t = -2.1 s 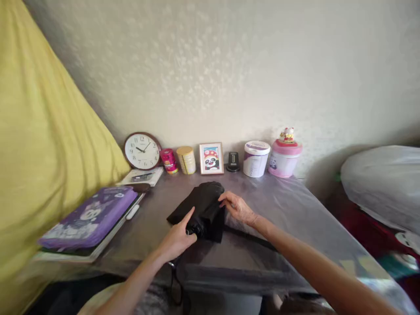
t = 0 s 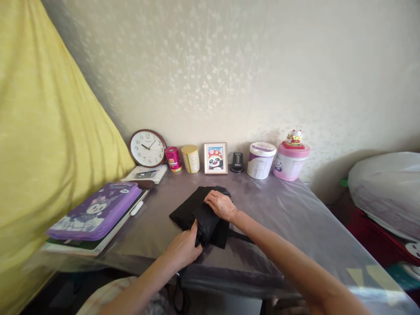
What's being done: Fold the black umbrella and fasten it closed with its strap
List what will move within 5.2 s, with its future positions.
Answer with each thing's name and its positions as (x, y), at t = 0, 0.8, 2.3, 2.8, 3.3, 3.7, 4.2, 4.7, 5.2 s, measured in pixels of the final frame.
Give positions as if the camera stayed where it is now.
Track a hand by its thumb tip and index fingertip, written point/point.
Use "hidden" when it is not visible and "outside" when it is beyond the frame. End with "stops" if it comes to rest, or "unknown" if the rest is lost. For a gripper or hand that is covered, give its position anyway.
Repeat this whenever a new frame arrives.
black folding umbrella: (204, 218) (203, 218) (204, 215) (206, 214) (205, 214) (204, 215) (204, 211) (215, 206) (222, 194)
left hand: (198, 243)/(198, 219) (198, 244)/(203, 218) (198, 244)/(199, 216) (198, 244)/(199, 216) (199, 244)/(199, 216) (198, 243)/(198, 215) (199, 235)/(197, 210) (210, 233)/(208, 204) (215, 229)/(223, 197)
right hand: (207, 201)/(205, 203) (209, 204)/(206, 202) (217, 208)/(213, 205) (227, 191)/(221, 186) (224, 195)/(217, 192) (212, 206)/(205, 203) (233, 195)/(232, 200) (230, 193)/(229, 195) (235, 182)/(235, 181)

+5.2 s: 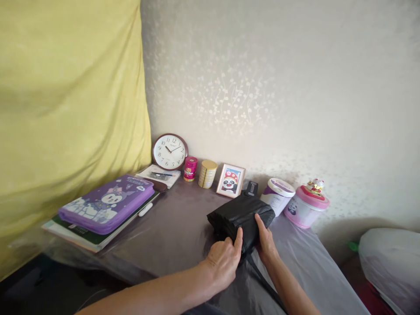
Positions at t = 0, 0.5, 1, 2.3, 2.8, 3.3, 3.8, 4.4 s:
black folding umbrella: (240, 225) (241, 231) (243, 229) (245, 227) (245, 227) (252, 228) (254, 228) (246, 229)
left hand: (228, 263)/(241, 229) (240, 270)/(240, 234) (254, 274)/(242, 228) (248, 280)/(249, 234) (233, 277)/(247, 248) (246, 273)/(244, 245) (245, 265)/(239, 227) (239, 270)/(247, 250)
right hand: (256, 216)/(252, 213) (252, 217)/(251, 219) (258, 216)/(256, 218) (259, 217)/(253, 216) (256, 217)/(254, 217) (265, 217)/(252, 216) (267, 219)/(254, 217) (256, 218)/(248, 217)

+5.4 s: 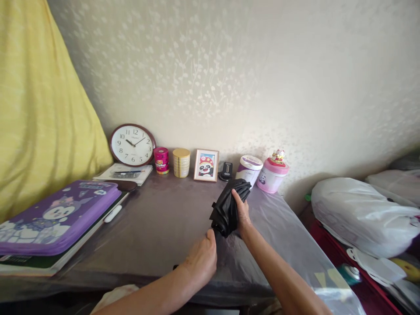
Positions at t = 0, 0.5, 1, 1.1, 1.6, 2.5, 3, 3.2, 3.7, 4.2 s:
black folding umbrella: (227, 211) (229, 214) (231, 222) (229, 221) (219, 213) (222, 212) (223, 213) (222, 213) (224, 215) (219, 213)
left hand: (213, 252)/(214, 241) (225, 258)/(227, 242) (222, 266)/(222, 251) (219, 263)/(220, 249) (217, 247)/(215, 234) (218, 243)/(219, 238) (216, 241)/(215, 240) (211, 241)/(210, 236) (205, 241)/(207, 236) (221, 233)/(215, 208)
right hand: (235, 192)/(235, 192) (240, 189)/(239, 190) (243, 191)/(245, 195) (240, 191)/(243, 195) (223, 195)/(227, 195) (230, 192)/(229, 191) (230, 192)/(228, 193) (229, 193)/(228, 194) (231, 195)/(232, 196) (224, 194)/(228, 195)

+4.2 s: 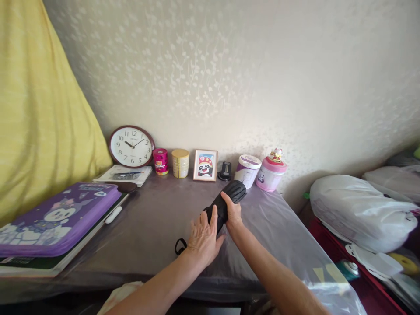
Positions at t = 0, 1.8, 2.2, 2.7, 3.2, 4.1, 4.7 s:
black folding umbrella: (219, 212) (218, 226) (212, 223) (205, 222) (201, 218) stops
left hand: (220, 232)/(215, 207) (223, 233)/(225, 227) (215, 221)/(219, 229) (207, 218)/(212, 225) (204, 215)/(206, 218) stops

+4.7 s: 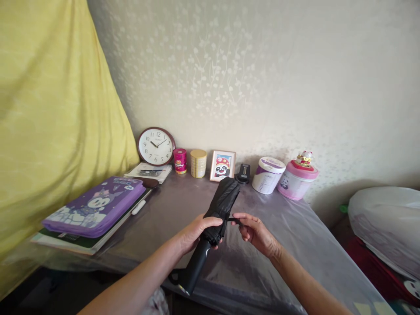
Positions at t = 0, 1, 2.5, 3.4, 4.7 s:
black folding umbrella: (214, 221) (211, 220) (217, 230) (219, 230) (226, 233)
left hand: (222, 220)/(224, 223) (216, 213)/(219, 221) (226, 231)/(224, 225) (227, 228)/(226, 226) (227, 237)/(227, 235)
right hand: (241, 220)/(234, 216) (238, 222)/(235, 225) (230, 226)/(231, 223) (238, 209)/(239, 211) (253, 201)/(248, 204)

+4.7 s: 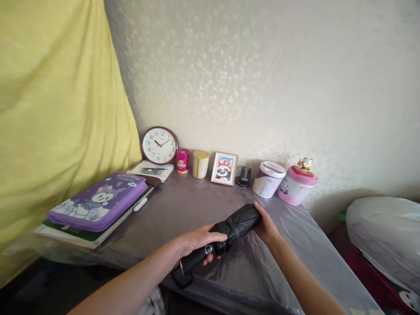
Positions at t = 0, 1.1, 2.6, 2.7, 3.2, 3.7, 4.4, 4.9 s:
left hand: (228, 236)/(227, 236) (220, 249)/(219, 224) (220, 231)/(217, 224) (220, 231)/(217, 225) (215, 225)/(214, 226) (216, 227)/(214, 226) (215, 228)/(211, 224) (217, 245)/(217, 225)
right hand: (253, 203)/(249, 207) (233, 219)/(228, 216) (235, 234)/(234, 238) (234, 235)/(230, 231) (233, 236)/(227, 227) (235, 235)/(230, 229) (228, 228)/(223, 227) (227, 227)/(221, 226)

